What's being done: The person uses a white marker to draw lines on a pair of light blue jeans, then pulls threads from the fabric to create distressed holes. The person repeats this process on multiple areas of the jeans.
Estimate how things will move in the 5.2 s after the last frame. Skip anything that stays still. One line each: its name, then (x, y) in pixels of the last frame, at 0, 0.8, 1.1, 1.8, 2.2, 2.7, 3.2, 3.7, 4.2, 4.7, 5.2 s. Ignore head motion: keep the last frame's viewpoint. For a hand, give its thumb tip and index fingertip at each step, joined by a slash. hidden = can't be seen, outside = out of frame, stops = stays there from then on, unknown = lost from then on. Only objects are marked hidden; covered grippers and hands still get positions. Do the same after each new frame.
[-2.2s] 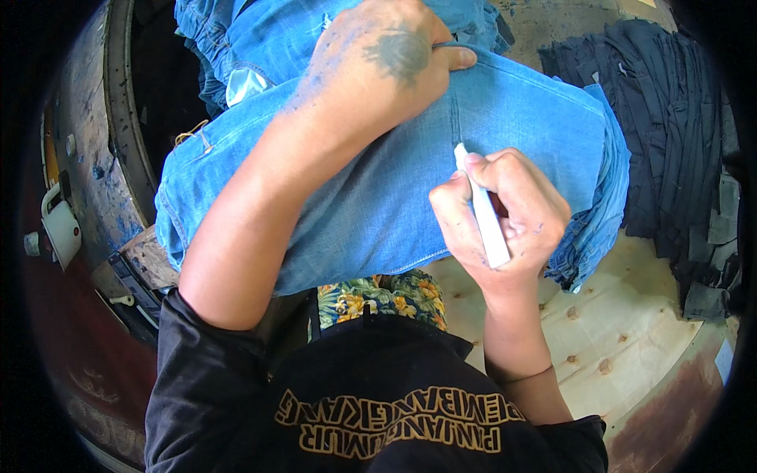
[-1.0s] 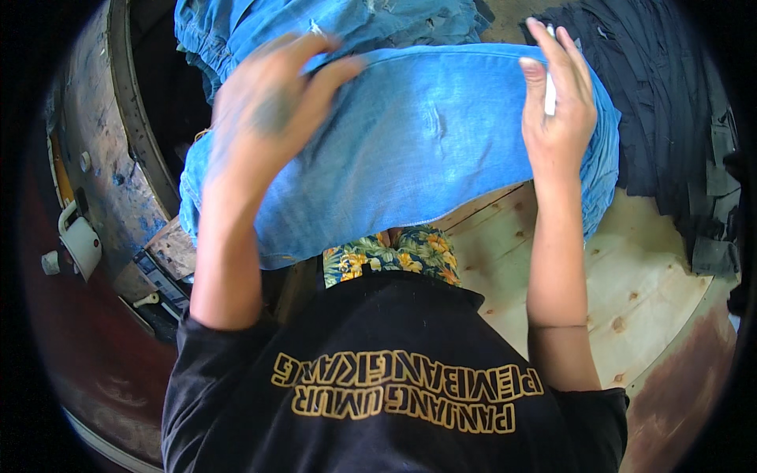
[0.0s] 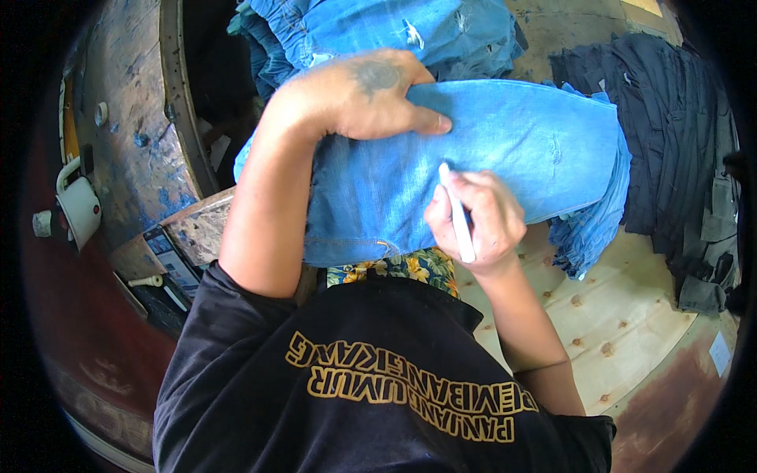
white marker-like tool: (457, 214) (450, 199) (446, 215) (454, 161) (451, 202) (449, 185) (453, 186) (455, 192) (447, 158) (444, 205) (440, 192)
light blue jeans: (414, 171) (407, 161) (403, 162) (398, 154) (409, 151) (406, 148) (409, 147) (412, 145) (391, 145) stops
left hand: (442, 134)/(408, 85) (444, 79)/(421, 80) (441, 68)/(423, 71) (445, 67)/(417, 69) (440, 60)/(430, 58) (436, 60)/(425, 57) (426, 60)/(404, 72) (435, 61)/(413, 67) (432, 56)/(408, 62) (443, 54)/(418, 61) (444, 53)/(412, 58)
right hand: (443, 182)/(449, 172) (443, 163)/(444, 156) (443, 184)/(442, 174) (443, 127)/(444, 130) (440, 168)/(442, 158) (436, 152)/(445, 150) (440, 151)/(445, 149) (440, 159)/(448, 151) (435, 119)/(439, 123) (430, 169)/(435, 158) (431, 154)/(433, 151)

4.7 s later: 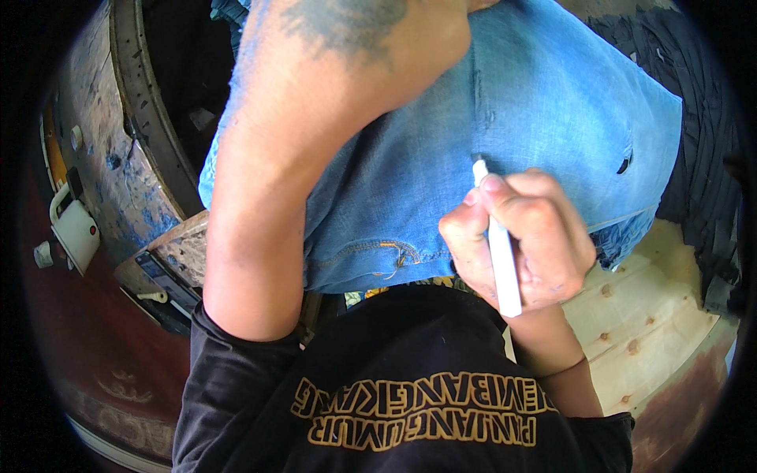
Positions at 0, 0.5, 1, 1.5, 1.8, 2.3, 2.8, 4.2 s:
white marker-like tool: (498, 241) (492, 221) (497, 206) (494, 209) (555, 208) (508, 188) (569, 228) (582, 204)
light blue jeans: (432, 148) (423, 148) (421, 149) (419, 150) (458, 156) (484, 160) (508, 217) (525, 203)
left hand: (497, 1)/(455, 10) outside/(445, 6) (477, 4)/(427, 16) (476, 6)/(426, 18) (480, 15)/(444, 3) (445, 190)/(439, 183) (446, 234)/(441, 220) (476, 230)/(459, 252)
right hand: (476, 181)/(487, 169) (477, 158)/(484, 157) (479, 148)/(486, 154) (467, 153)/(478, 153) (529, 166)/(525, 156) (504, 178)/(511, 170) (537, 206)/(554, 203) (545, 212)/(538, 225)

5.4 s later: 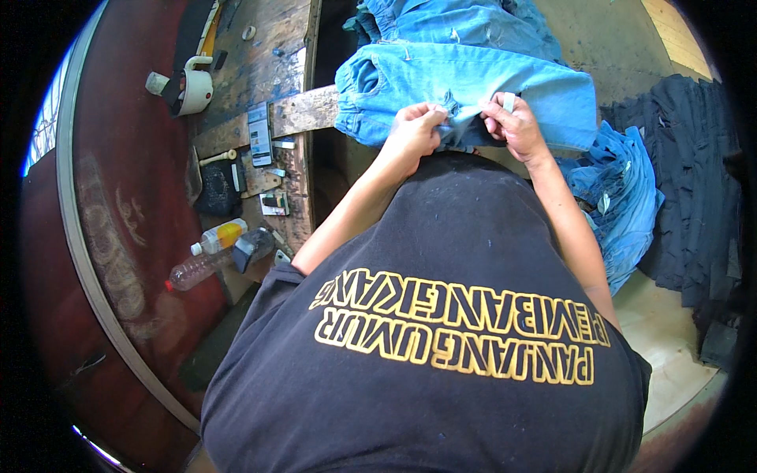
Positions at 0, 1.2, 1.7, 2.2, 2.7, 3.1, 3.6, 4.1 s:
white marker-like tool: (507, 103) (477, 111) (475, 113) (476, 117) (466, 117) (540, 111) (540, 102) (523, 89)
light blue jeans: (464, 95) (444, 89) (449, 91) (448, 91) (449, 90) (472, 101) (480, 101) (485, 94)
left hand: (445, 111)/(446, 119) (404, 97)/(402, 92) (413, 92)/(394, 125) (412, 100)/(403, 127) (402, 94)/(394, 119) (460, 78)/(451, 75) (476, 84)/(474, 82) (482, 85)/(482, 83)
right hand: (483, 102)/(486, 117) (444, 106)/(448, 108) (451, 110)/(450, 118) (449, 113)/(448, 119) (442, 109)/(437, 114) (526, 101)/(526, 89) (529, 92)/(531, 91) (503, 86)/(495, 87)

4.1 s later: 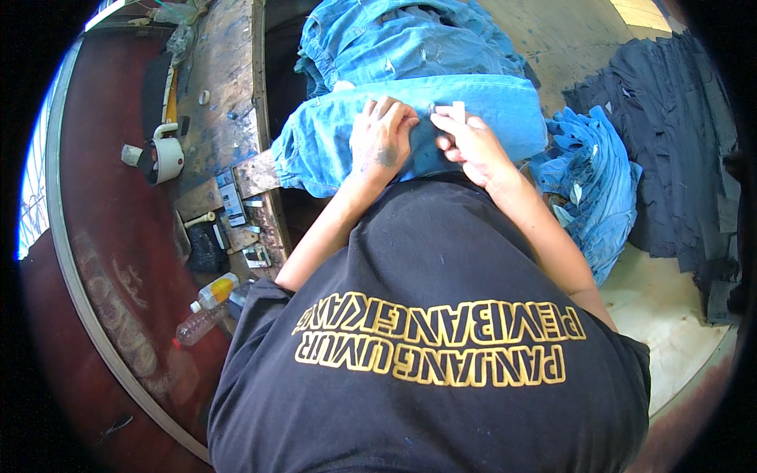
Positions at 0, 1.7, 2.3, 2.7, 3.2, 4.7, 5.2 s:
white marker-like tool: (457, 112) (464, 126) (525, 127) hidden hidden (383, 185) (390, 179)
light blue jeans: (418, 128) (416, 128) (401, 135) (389, 127) (352, 133) hidden hidden
left hand: (413, 120)/(412, 119) (411, 122)/(409, 149) (304, 137)/(284, 145) (307, 164)/(304, 162) unknown
right hand: (434, 115)/(429, 115) (444, 126)/(440, 134) (494, 109)/(487, 113) (309, 171)/(340, 165) (294, 193)/(293, 185) (390, 182)/(388, 175) (383, 190)/(382, 181)

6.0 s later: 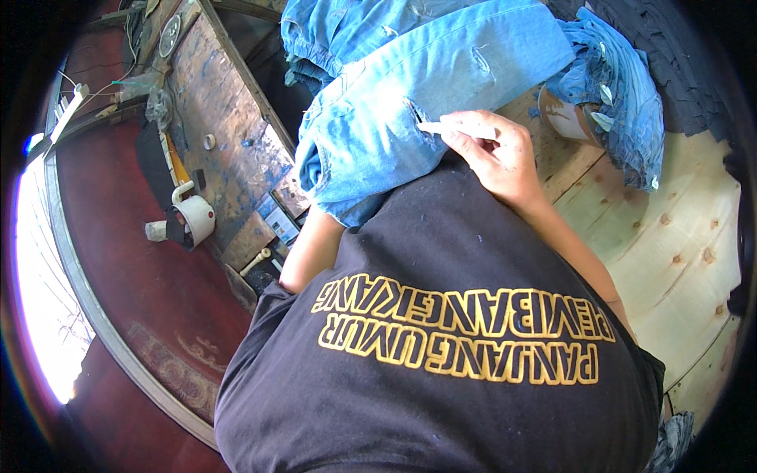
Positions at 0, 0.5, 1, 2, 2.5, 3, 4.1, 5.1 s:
white marker-like tool: (447, 128) (465, 114) (454, 127) (450, 130) (474, 121) (352, 154) (518, 54) (505, 66)
right hand: (449, 131)/(447, 121) (466, 121)/(460, 115) (462, 129)/(458, 122) (452, 132)/(446, 123) (465, 119)/(463, 117) (364, 194)/(352, 151) (500, 53)/(491, 50) (492, 65)/(485, 58)

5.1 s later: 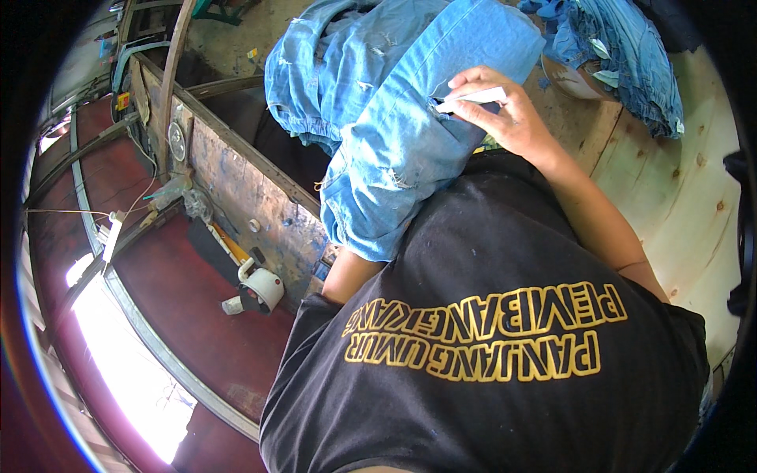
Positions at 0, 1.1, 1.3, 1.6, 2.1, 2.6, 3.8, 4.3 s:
white marker-like tool: (473, 99) (485, 97) (486, 97) (482, 71) (519, 49) (490, 2) outside (465, 39)
light blue jeans: hidden hidden hidden hidden hidden (433, 109) (434, 116) (421, 132)
right hand: (458, 105)/(451, 98) (473, 97)/(468, 88) (472, 101)/(467, 92) (469, 71)/(463, 67) (501, 46)/(486, 29) (485, 3)/outside (443, 2)/outside (445, 48)/(438, 44)

